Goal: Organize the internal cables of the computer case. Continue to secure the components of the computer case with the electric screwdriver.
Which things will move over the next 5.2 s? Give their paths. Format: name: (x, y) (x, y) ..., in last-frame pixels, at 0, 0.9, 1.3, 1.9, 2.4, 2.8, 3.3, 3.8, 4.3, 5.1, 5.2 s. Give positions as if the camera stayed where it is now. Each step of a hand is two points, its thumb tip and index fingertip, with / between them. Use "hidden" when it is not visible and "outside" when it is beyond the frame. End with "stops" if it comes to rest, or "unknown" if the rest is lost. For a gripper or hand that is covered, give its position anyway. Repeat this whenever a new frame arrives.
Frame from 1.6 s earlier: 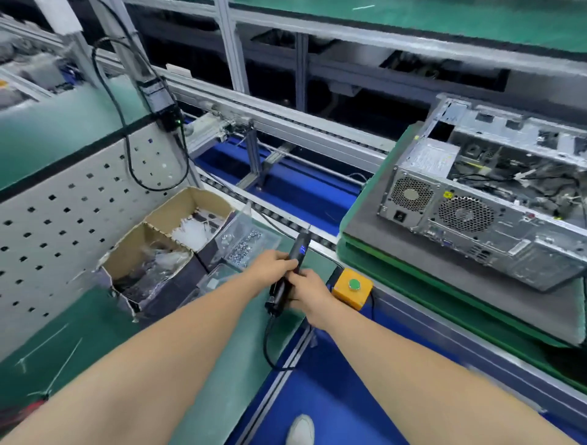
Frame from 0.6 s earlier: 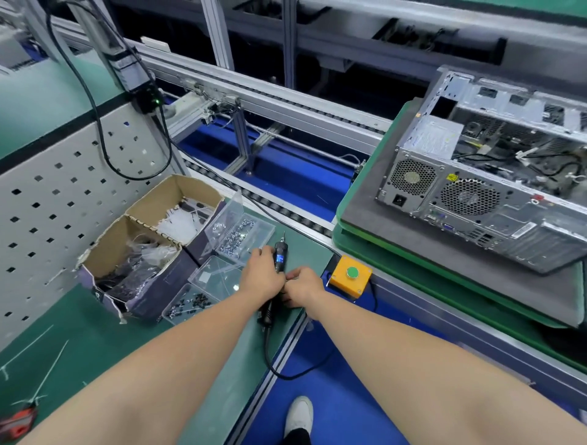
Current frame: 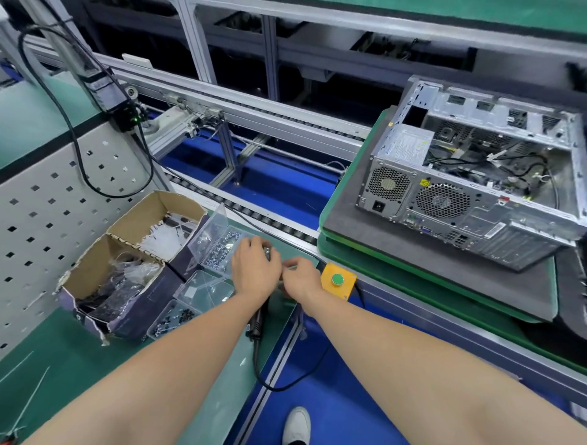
hard drive with green circuit board: hidden outside outside outside outside outside outside (514, 154) (515, 157) (527, 172) (527, 171)
left hand: (271, 248)/(267, 245) (580, 266)/outside outside outside outside outside outside (513, 119)/(497, 140) (501, 135)/(511, 155) (506, 148)/(518, 154) (506, 147)/(521, 154)
right hand: (283, 268)/(281, 267) outside/(580, 277) outside outside outside outside outside (545, 152)/(521, 162) (530, 166)/(525, 167) (524, 190)/(527, 198) (522, 190)/(527, 198)

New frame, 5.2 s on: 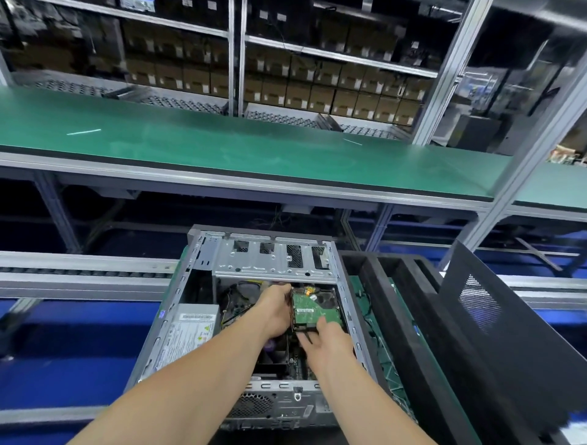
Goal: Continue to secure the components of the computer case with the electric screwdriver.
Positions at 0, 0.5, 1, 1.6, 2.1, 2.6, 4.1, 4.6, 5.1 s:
hard drive with green circuit board: (316, 307) (312, 289) (309, 285) (311, 287) (313, 288) (313, 288) (313, 288) hidden hidden
left hand: (292, 288)/(306, 292) (276, 289)/(286, 286) (281, 290)/(287, 286) (302, 273)/(315, 271) (399, 346)/(404, 342) (377, 351)/(373, 347) (417, 309)/(414, 306) (251, 310)/(251, 307) outside
right hand: (318, 329)/(326, 328) (313, 310)/(327, 303) (309, 294)/(304, 296) (303, 268)/(301, 272) (406, 346)/(404, 351) (408, 394)/(401, 397) (408, 309)/(394, 308) (251, 311)/(245, 312) outside

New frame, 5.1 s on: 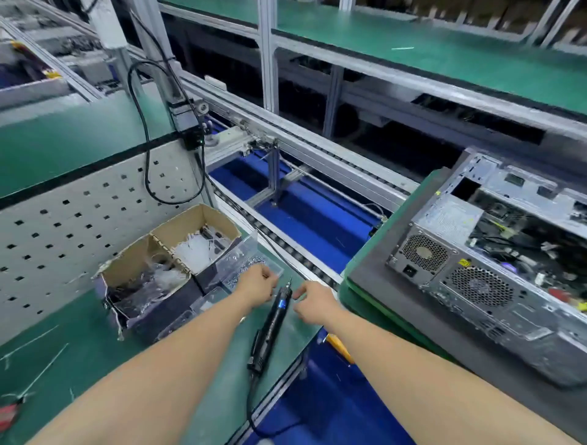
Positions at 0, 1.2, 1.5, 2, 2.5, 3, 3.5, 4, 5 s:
black corded electric screwdriver: (271, 330) (427, 220) outside outside outside outside outside outside outside
left hand: (274, 280)/(274, 285) (410, 193)/(421, 196) (566, 177)/(582, 192) outside outside outside outside outside (550, 196)/(581, 208)
right hand: (301, 307)/(295, 302) (398, 226)/(420, 174) (572, 216)/outside outside outside outside outside outside outside

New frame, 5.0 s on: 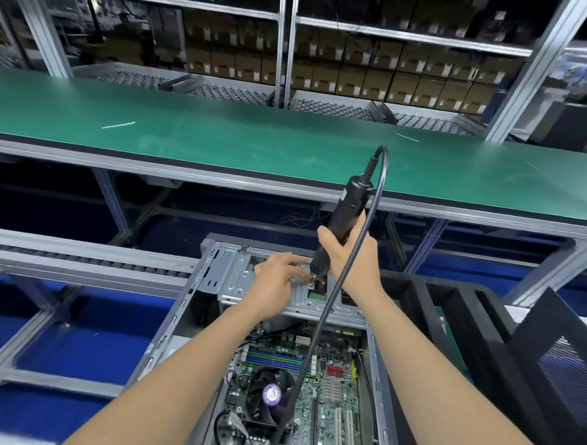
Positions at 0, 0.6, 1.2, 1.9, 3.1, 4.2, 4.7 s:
black corded electric screwdriver: (340, 226) (336, 227) (330, 226) (324, 226) (494, 271) (508, 416) (491, 414)
left hand: (283, 277)/(311, 279) (279, 277)/(299, 270) (308, 299)/(303, 313) (310, 296)/(307, 302) (374, 321)/(358, 315) (422, 366)/(421, 363) (404, 362)/(408, 364)
right hand: (320, 226)/(339, 211) (314, 229)/(329, 219) (313, 229)/(329, 205) (300, 226)/(318, 212) (468, 252)/(479, 258) (479, 399)/(492, 404) (473, 403)/(464, 411)

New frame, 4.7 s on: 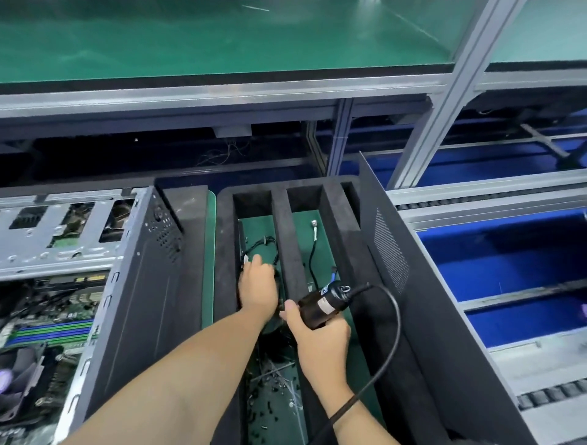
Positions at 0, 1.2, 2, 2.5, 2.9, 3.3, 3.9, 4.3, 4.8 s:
black corded electric screwdriver: (314, 309) outside outside outside (7, 105) (25, 109) (0, 99) (11, 117) (13, 118)
small metal screw: hidden (61, 216) (9, 228) outside (4, 226) hidden hidden hidden hidden
left hand: (260, 279)/(267, 279) (53, 242)/(75, 230) outside/(12, 230) (7, 259)/(32, 279) (74, 257)/(113, 263) (74, 262)/(91, 257) (77, 263)/(90, 257) (83, 263)/(92, 257) (73, 264)/(93, 257)
right hand: (289, 305)/(294, 314) outside outside outside outside outside outside outside outside

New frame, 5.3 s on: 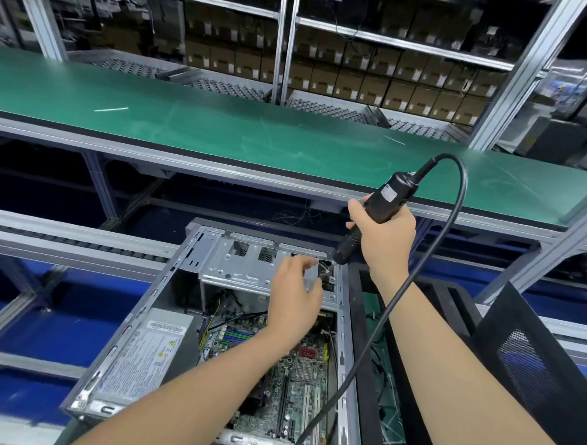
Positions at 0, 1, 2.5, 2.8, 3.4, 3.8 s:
left hand: (320, 280)/(317, 263) (331, 268)/(320, 269) (334, 298)/(326, 311) (329, 299)/(323, 316) (330, 300)/(319, 316) (311, 304)/(299, 313)
right hand: (353, 203)/(363, 207) (365, 202)/(374, 205) (346, 209)/(357, 209) stops

